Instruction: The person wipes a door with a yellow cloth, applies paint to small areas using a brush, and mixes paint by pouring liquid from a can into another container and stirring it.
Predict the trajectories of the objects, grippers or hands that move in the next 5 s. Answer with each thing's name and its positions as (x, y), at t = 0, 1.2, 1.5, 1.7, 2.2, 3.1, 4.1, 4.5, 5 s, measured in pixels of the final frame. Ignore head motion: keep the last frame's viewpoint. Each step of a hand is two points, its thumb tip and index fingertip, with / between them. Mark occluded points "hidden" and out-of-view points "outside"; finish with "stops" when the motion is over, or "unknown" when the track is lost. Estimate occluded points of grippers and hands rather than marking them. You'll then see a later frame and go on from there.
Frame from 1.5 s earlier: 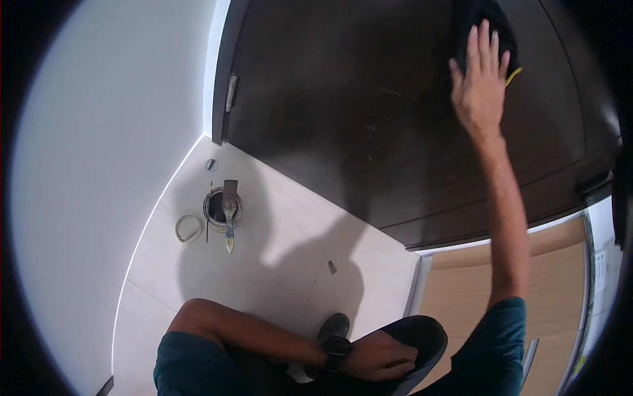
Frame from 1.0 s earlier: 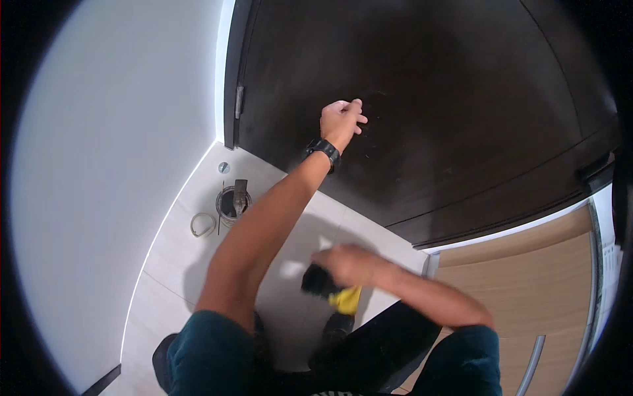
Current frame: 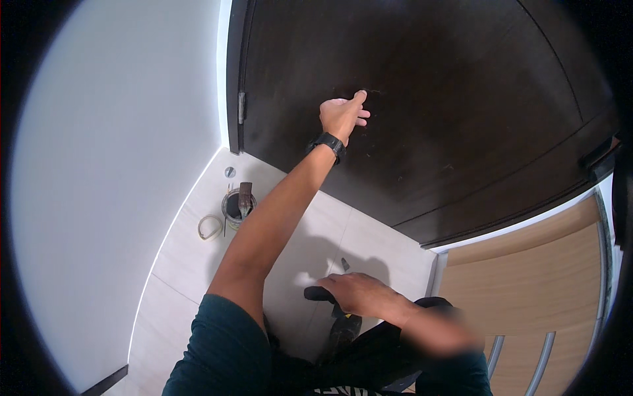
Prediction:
black and yellow cloth: (328, 299) (321, 300) (320, 301) (320, 301) (319, 302) (417, 73) (355, 170) stops
left hand: (362, 93)/(360, 108) (362, 92)/(358, 104) (362, 91)/(357, 104) (361, 94)/(358, 106) (355, 96)/(355, 106) (271, 63)/(286, 70) (360, 152)/(355, 148) (361, 151)/(360, 146) (362, 151)/(360, 147)
right hand: (338, 299)/(326, 286) (338, 300)/(323, 290) (337, 304)/(325, 291) (338, 306)/(325, 292) (343, 298)/(321, 289) (407, 100)/(399, 75) (372, 152)/(372, 155) (373, 147)/(372, 150) (372, 146)/(370, 150)

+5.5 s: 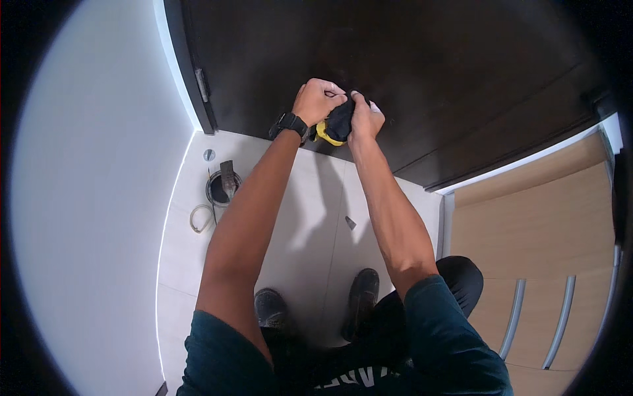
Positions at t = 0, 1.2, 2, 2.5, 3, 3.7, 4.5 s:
black and yellow cloth: (337, 121) (341, 120) (341, 127) (370, 187) (392, 161) (393, 208) (321, 286)
left hand: (344, 99)/(341, 95) (346, 94)/(343, 91) (345, 101)/(338, 103) (357, 138)/(360, 149) (386, 159)/(386, 144) (405, 178)/(401, 175) (323, 271)/(325, 270)
right hand: (356, 91)/(354, 96) (356, 91)/(356, 95) (351, 96)/(351, 101) (367, 150)/(369, 150) (381, 143)/(379, 135) (371, 180)/(367, 176) (357, 231)/(344, 221)

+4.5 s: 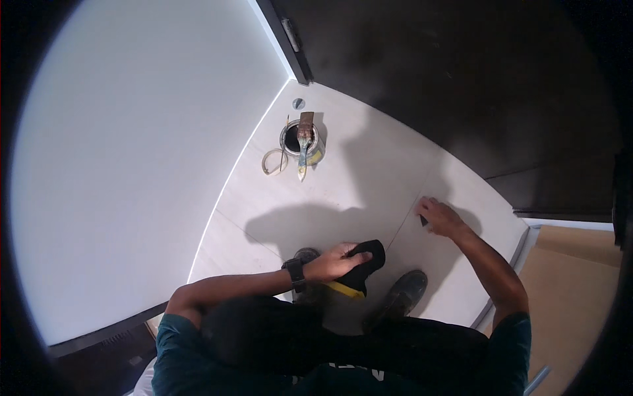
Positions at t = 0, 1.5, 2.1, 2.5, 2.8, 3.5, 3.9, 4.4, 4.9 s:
black and yellow cloth: (358, 268) (355, 277) (356, 276) (357, 277) (354, 277) (328, 251) stops
small sandpaper piece: (423, 219) (494, 122) (491, 117) (493, 119) (470, 120) (390, 221) stops
open can of dark paint: (301, 142) (301, 142) (301, 142) (301, 142) (301, 142) (301, 142) (301, 142) (308, 139) (334, 150)
wide paintbrush: (304, 142) (304, 142) (304, 142) (304, 142) (304, 142) (304, 142) (329, 130) (382, 169) (400, 148)
thin artist brush: (284, 144) (284, 144) (284, 144) (284, 144) (284, 144) (284, 144) (261, 144) (277, 123) (296, 113)
left hand: (369, 254)/(373, 254) (364, 267)/(361, 264) (366, 268)/(362, 263) (365, 269)/(363, 261) (364, 261)/(362, 261) (271, 166)/(275, 169) (274, 156)/(275, 151) (325, 161)/(296, 128) (349, 173)/(321, 128)
right hand: (429, 228)/(419, 212) (491, 122)/(492, 129) (489, 119)/(489, 126) (490, 119)/(490, 126) (468, 129)/(468, 138) (328, 171)/(308, 161) (339, 148)/(328, 138) (394, 158)/(397, 154) (414, 156)/(418, 141)

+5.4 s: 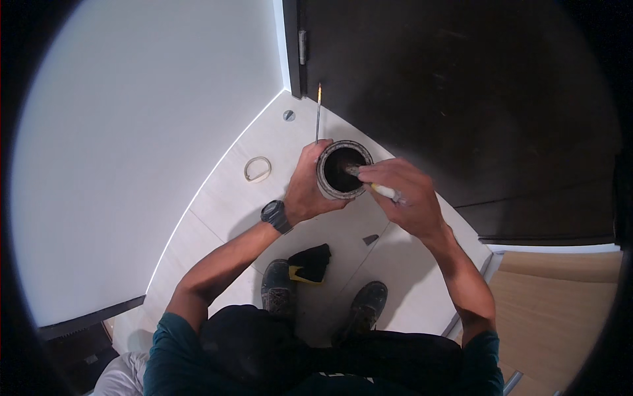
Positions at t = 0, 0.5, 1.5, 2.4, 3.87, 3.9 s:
open can of dark paint: (344, 169) (344, 170) (367, 226) (355, 174) (358, 185) (358, 186)
wide paintbrush: (368, 180) (349, 183) (350, 233) (347, 192) (362, 197) (362, 197)
thin artist brush: (318, 115) (323, 116) (372, 165) (414, 136) (316, 150) (316, 151)
left hand: (350, 198)/(335, 143) (347, 201)/(335, 143) (351, 253)/(366, 197) (359, 216)/(339, 136) (358, 215)/(346, 145) (357, 214)/(347, 146)
right hand: (373, 188)/(367, 175) (356, 201)/(341, 180) (369, 191)/(355, 180) (443, 158)/(445, 144) (380, 209)/(373, 193) (382, 208)/(374, 192)

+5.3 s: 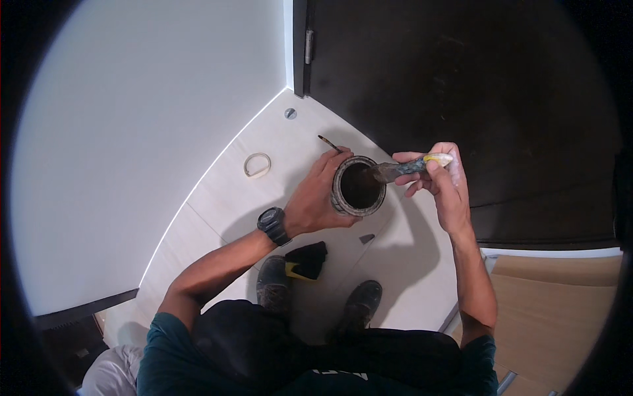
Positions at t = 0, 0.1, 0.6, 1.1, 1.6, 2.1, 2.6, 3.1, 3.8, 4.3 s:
wide paintbrush: (408, 168) (404, 171) (420, 173) (417, 175) (441, 171) (422, 180) (429, 172) (444, 182) (509, 187) (528, 183)
thin artist brush: (331, 145) (331, 143) (344, 144) (347, 145) (348, 145) (346, 145) (348, 146) (334, 149) (316, 148) hidden
left hand: (355, 216)/(351, 153) (357, 218)/(352, 155) (362, 222)/(358, 155) (364, 222)/(360, 158) (366, 223)/(361, 158) (365, 221)/(359, 157) (364, 220)/(358, 156) (361, 220)/(356, 155) (348, 219)/(346, 157) unknown
right hand: (430, 156)/(426, 154) (420, 161)/(419, 152) (427, 170)/(434, 161) (422, 158)/(440, 166) (448, 152)/(461, 164) (431, 179)/(445, 170) (436, 170)/(453, 167) (458, 166)/(455, 170) (502, 193)/(502, 185) (519, 188)/(523, 179)

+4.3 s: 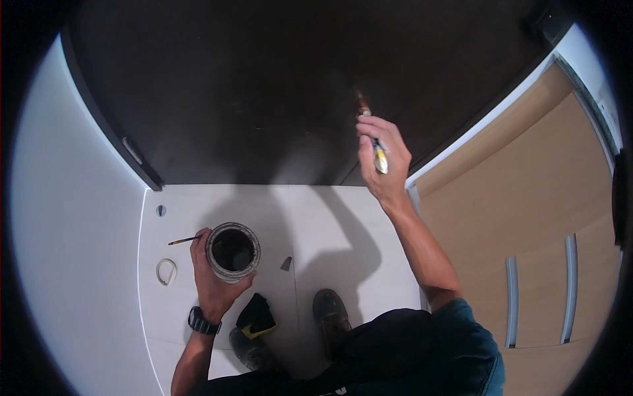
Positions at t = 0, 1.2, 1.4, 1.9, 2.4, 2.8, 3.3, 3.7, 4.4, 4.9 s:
open can of dark paint: hidden (231, 251) (231, 252) (232, 252) (232, 253) (233, 254) (235, 254) (237, 254) (243, 254) (245, 255)
wide paintbrush: (370, 129) (357, 125) (365, 111) (354, 125) (348, 132) (360, 111) (357, 110) (350, 132) (373, 113) (367, 127)
thin artist brush: hidden (185, 238) (184, 239) (186, 238) (187, 238) (186, 239) (188, 239) (191, 239) (198, 239) (200, 239)
right hand: (364, 140)/(362, 130) (351, 135)/(352, 127) (357, 122)/(358, 113) (349, 133)/(347, 124) (343, 138)/(341, 130) (351, 124)/(352, 114) (346, 120)/(347, 109) (344, 136)/(343, 126) (366, 120)/(364, 109) (362, 131)/(358, 122)

